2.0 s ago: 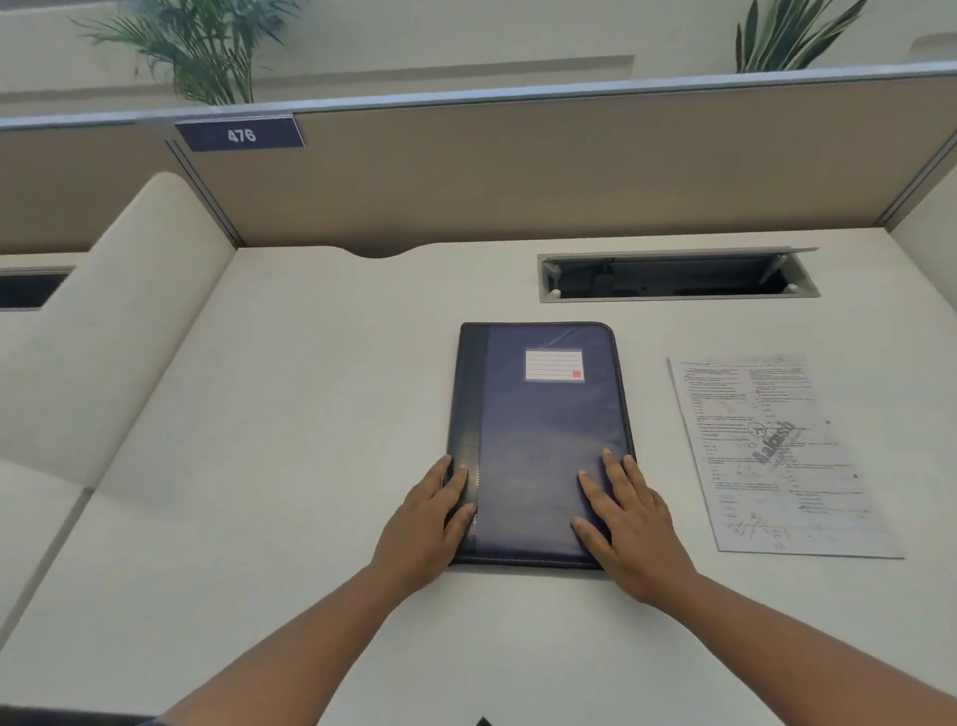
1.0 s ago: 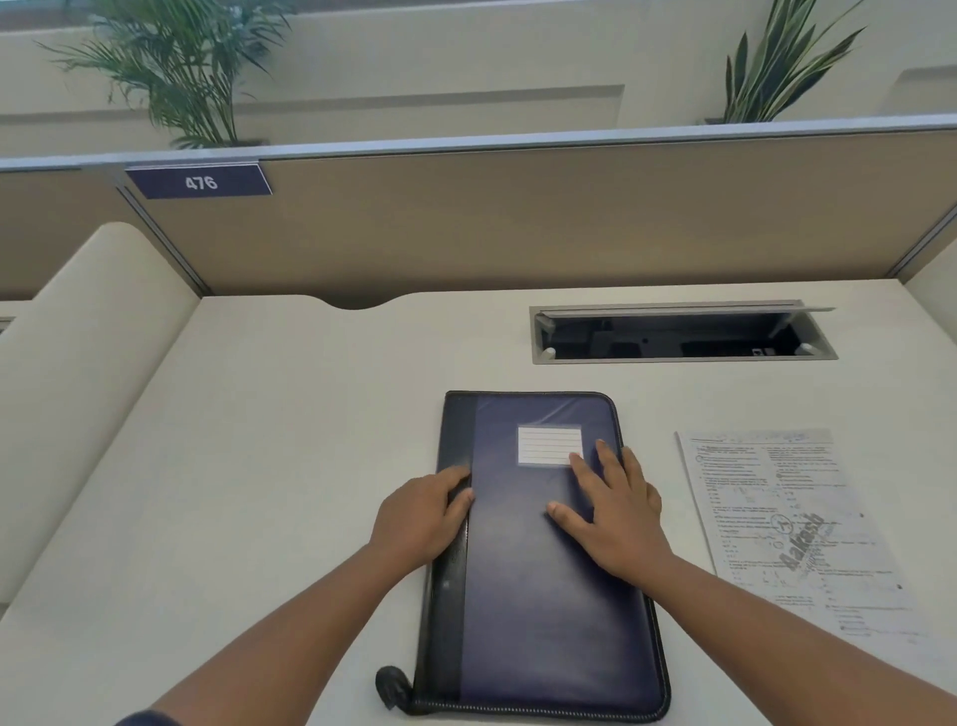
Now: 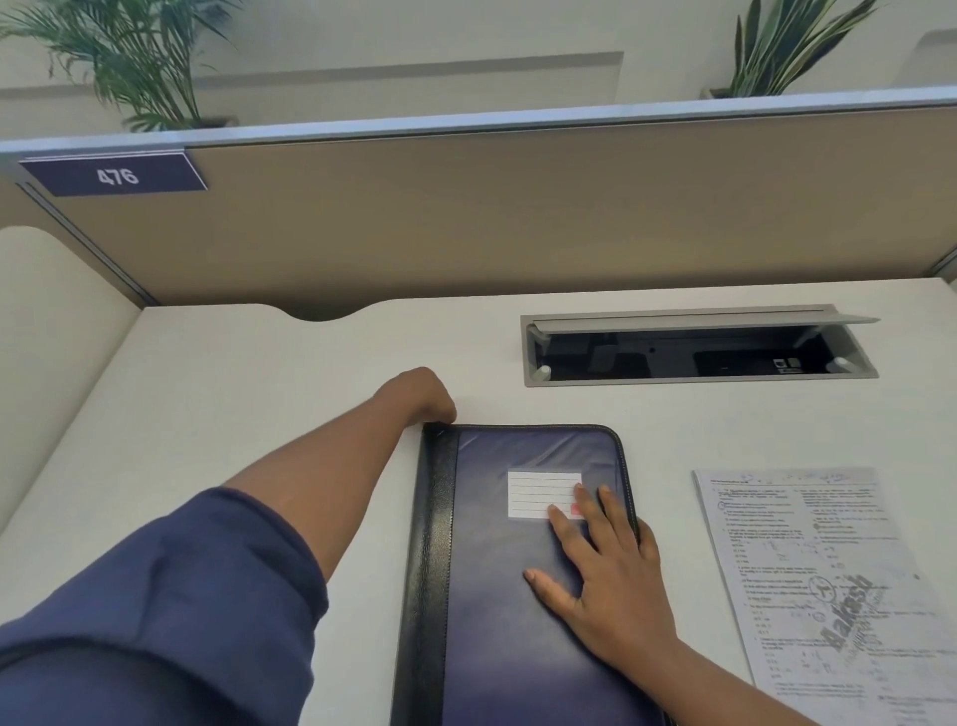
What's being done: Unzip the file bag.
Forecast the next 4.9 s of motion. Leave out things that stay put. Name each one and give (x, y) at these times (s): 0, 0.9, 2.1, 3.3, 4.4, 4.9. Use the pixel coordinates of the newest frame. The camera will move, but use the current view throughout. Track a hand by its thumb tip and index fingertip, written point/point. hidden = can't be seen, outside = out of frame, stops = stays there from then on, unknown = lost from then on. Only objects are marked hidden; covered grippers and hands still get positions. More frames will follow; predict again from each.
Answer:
navy blue zippered file bag: (526, 584) (527, 574) (514, 564) (531, 581) (526, 599) (525, 624)
left hand: (438, 417)/(432, 412) (564, 416)/(556, 427) (527, 425)/(533, 428) (588, 499)/(621, 496) (576, 511)/(607, 511) (658, 708)/(671, 683)
right hand: (534, 573)/(554, 516) (574, 498)/(570, 488) (608, 436)/(611, 431) (637, 572)/(622, 538) outside outside

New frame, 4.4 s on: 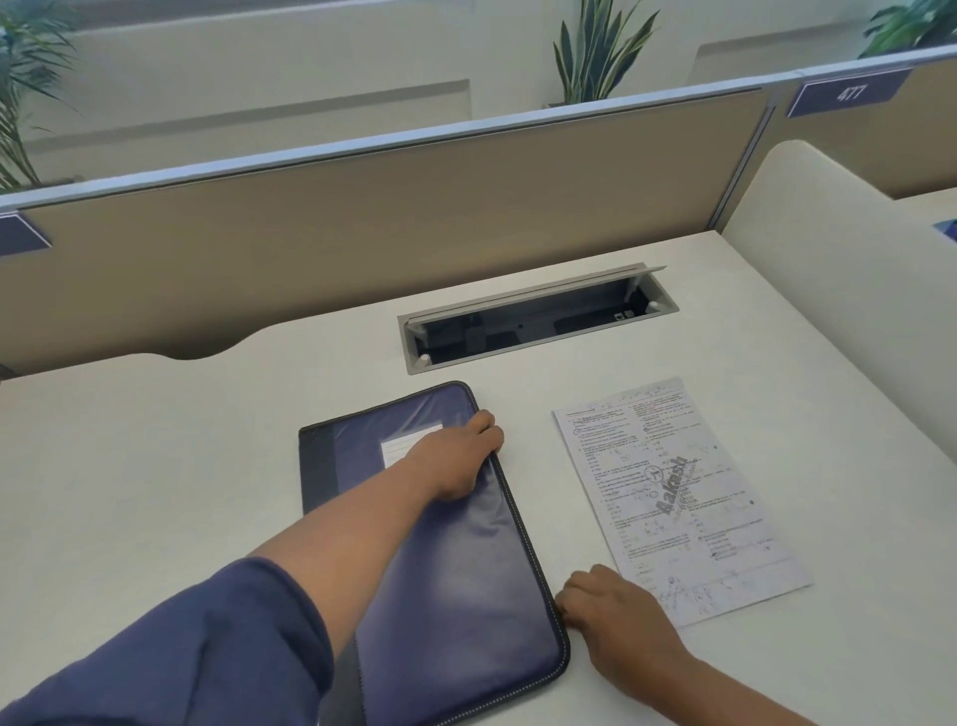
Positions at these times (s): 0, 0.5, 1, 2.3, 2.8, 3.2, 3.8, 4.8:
navy blue zippered file bag: (426, 546) (424, 564) (427, 556) (426, 562) (423, 570) stops
left hand: (459, 464)/(483, 457) (536, 593)/(549, 575) (541, 602)/(546, 585) (536, 606)/(551, 585) (481, 716)/outside outside outside outside/(297, 703)
right hand: (581, 641)/(574, 634) (570, 624)/(573, 629) (572, 679)/(571, 686) outside (535, 644)/(561, 619) (532, 639)/(563, 624) (524, 631)/(568, 637) (527, 630)/(568, 641)

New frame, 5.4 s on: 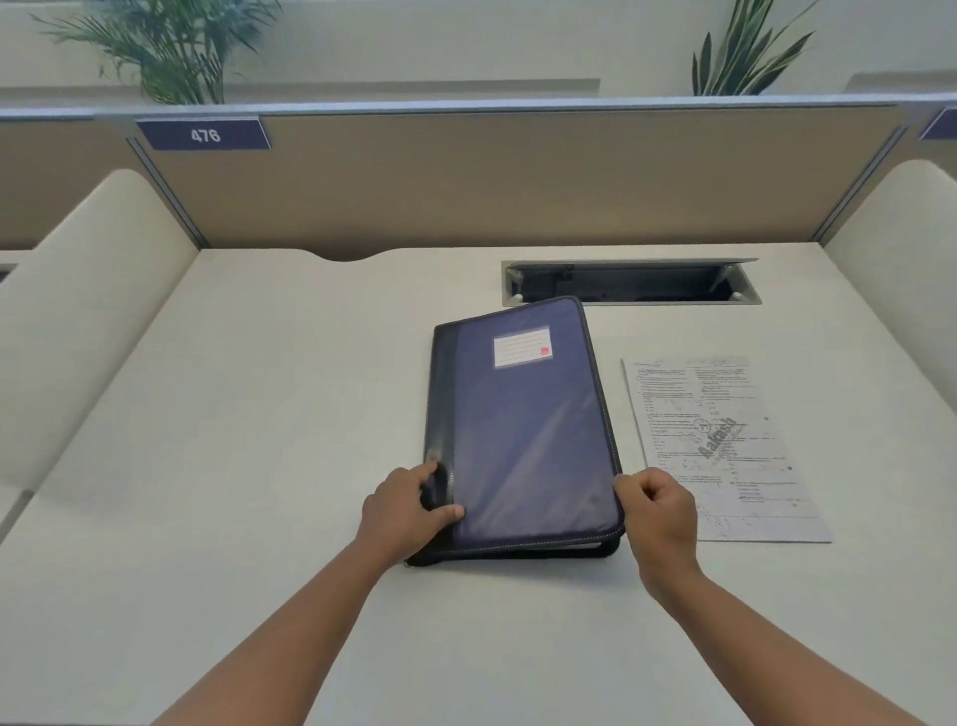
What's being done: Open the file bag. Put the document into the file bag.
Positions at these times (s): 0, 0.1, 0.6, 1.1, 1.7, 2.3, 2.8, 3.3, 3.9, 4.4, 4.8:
navy blue zippered file bag: (519, 431) (519, 426) (465, 426) (422, 441) (449, 451) (448, 442) stops
printed paper document: (718, 442) (718, 442) (718, 442) (718, 442) (718, 442) (718, 442) (718, 442) (719, 439) (774, 408) (801, 384) (792, 401)
left hand: (461, 507)/(431, 460) (463, 503)/(439, 469) (446, 350)/(429, 283) (274, 389)/(269, 324) (326, 454)/(301, 428) (467, 448)/(464, 411) (660, 449)/(657, 449) (671, 443)/(666, 440) (698, 384)/(715, 378) (723, 363)/(735, 350) (722, 369)/(740, 354)
right hand: (619, 490)/(631, 511) (614, 475)/(630, 495) (455, 466)/(447, 430) (534, 530)/(555, 511) (559, 549)/(574, 514) (577, 521)/(587, 489) (724, 508)/(747, 474) (723, 510)/(742, 477) (826, 439)/(847, 419) (848, 415)/(857, 404) (836, 424)/(846, 410)

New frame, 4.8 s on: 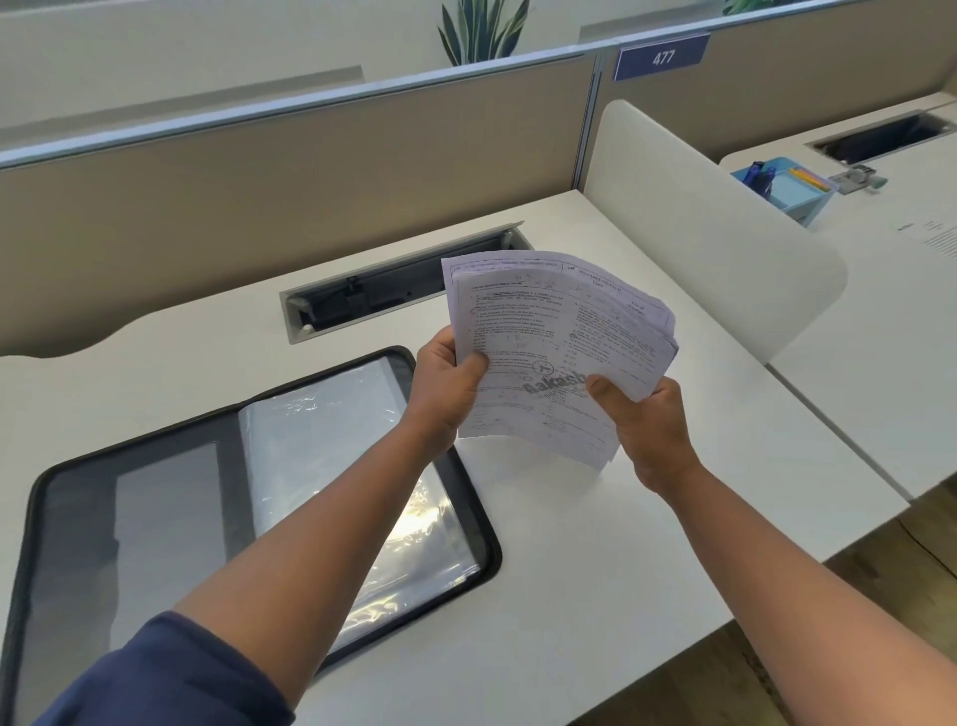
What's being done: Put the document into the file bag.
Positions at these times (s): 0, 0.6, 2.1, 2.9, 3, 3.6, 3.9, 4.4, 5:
printed paper document: (553, 365) (554, 380) (380, 363) (340, 348) (356, 323) (335, 261) (302, 248) (292, 284) (308, 303)
left hand: (487, 355)/(496, 335) (486, 361)/(491, 343) (310, 366)/(314, 357) (223, 394)/(235, 397) (236, 404)/(246, 402) (288, 411)/(288, 412) (280, 415)/(280, 410) (285, 413)/(285, 387) (223, 362)/(216, 353)
right hand: (587, 377)/(588, 364) (581, 403)/(580, 387) (423, 377)/(411, 366) (389, 350)/(380, 347) (400, 334)/(392, 331) (371, 296)/(365, 288) (338, 287)/(331, 279) (333, 310)/(324, 302) (356, 321)/(347, 314)

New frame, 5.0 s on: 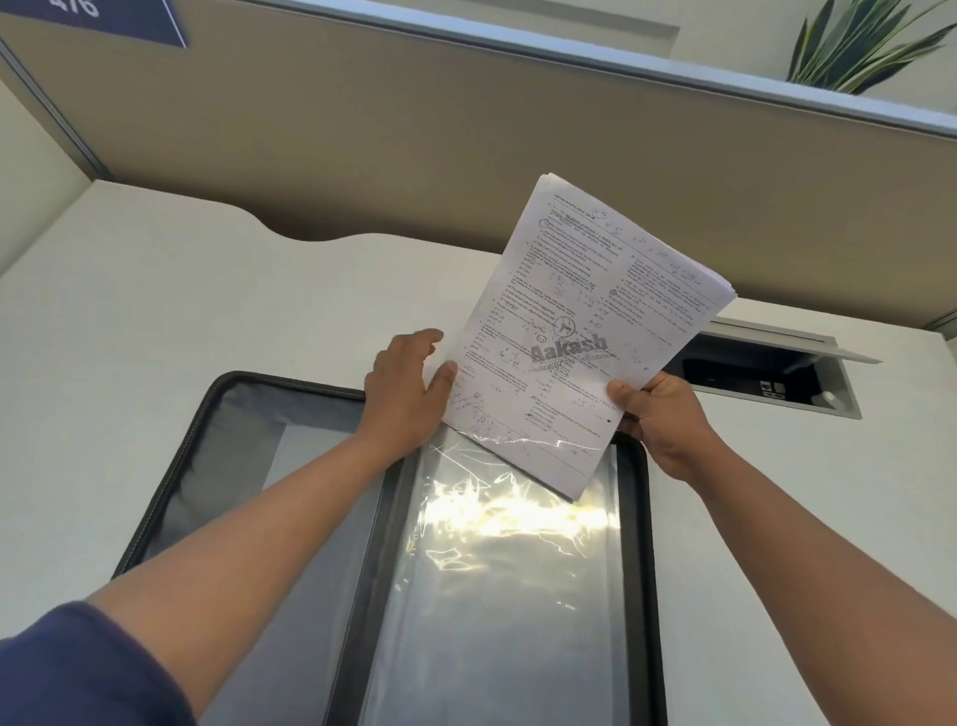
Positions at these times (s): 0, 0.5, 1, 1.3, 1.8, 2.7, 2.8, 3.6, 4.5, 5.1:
printed paper document: (571, 338) (569, 350) (573, 356) (582, 358) (554, 393) (543, 450) (542, 454) (530, 500) (519, 550) (512, 603)
left hand: (448, 361)/(441, 340) (456, 394)/(467, 384) (467, 415)/(492, 393) (476, 425)/(499, 404) (485, 479)/(469, 328) (490, 473)/(477, 359) (490, 474)/(478, 357) (489, 473)/(479, 356) (490, 471)/(486, 380) (487, 472)/(487, 432)
right hand: (608, 386)/(601, 371) (614, 389)/(607, 376) (620, 392)/(614, 379) (626, 394)/(620, 381) (607, 416)/(597, 405) (618, 408)/(604, 404) (619, 416)/(605, 411) (616, 403)/(609, 411) (597, 417)/(588, 415) (595, 456)/(573, 462)

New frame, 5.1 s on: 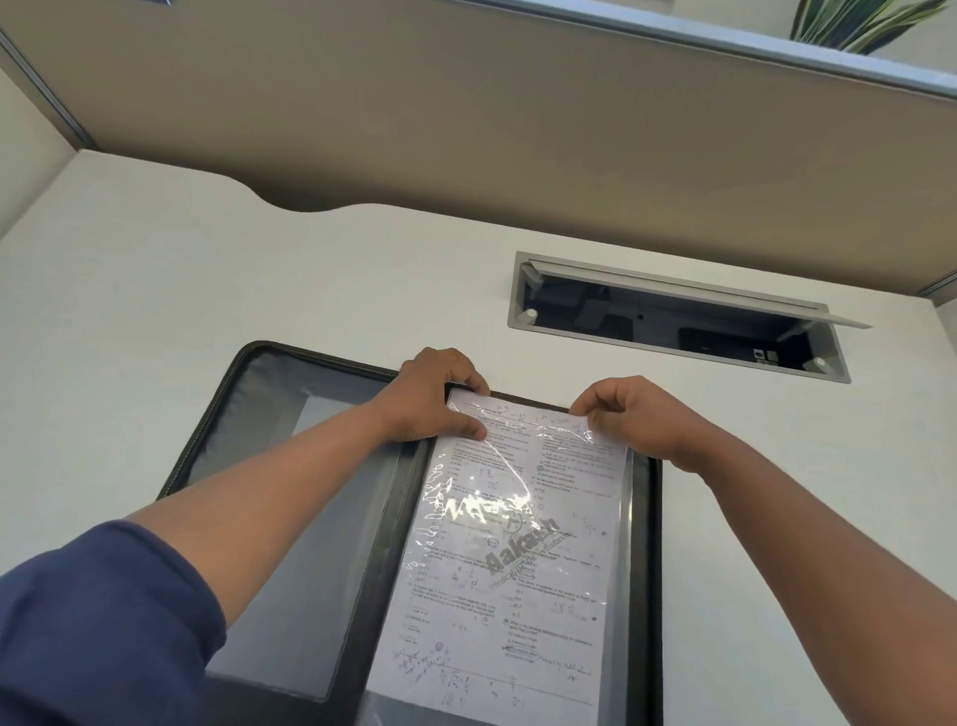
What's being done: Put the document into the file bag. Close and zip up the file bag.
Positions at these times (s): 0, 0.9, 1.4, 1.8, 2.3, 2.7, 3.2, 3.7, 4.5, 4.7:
navy blue zippered file bag: (381, 557) (381, 557) (381, 557) (381, 557) (381, 557) (414, 548) (406, 588) (494, 692) (534, 577) (533, 572)
printed paper document: (516, 551) (519, 598) outside outside outside outside outside outside hidden hidden
left hand: (488, 437)/(488, 398) (491, 437)/(484, 402) (432, 599)/(433, 529) outside/(422, 616) (401, 642)/(388, 563) (199, 589)/(145, 575) (107, 543)/(78, 576) outside/(527, 676) outside/(429, 624) outside/(403, 633)
right hand: (593, 420)/(571, 426) (569, 448)/(568, 440) (546, 612)/(551, 561) (577, 720)/(607, 655) (592, 701)/(617, 665) (608, 685)/(644, 638) (612, 708)/outside outside/(608, 671) (629, 701)/(642, 670) (631, 695)/(654, 656)

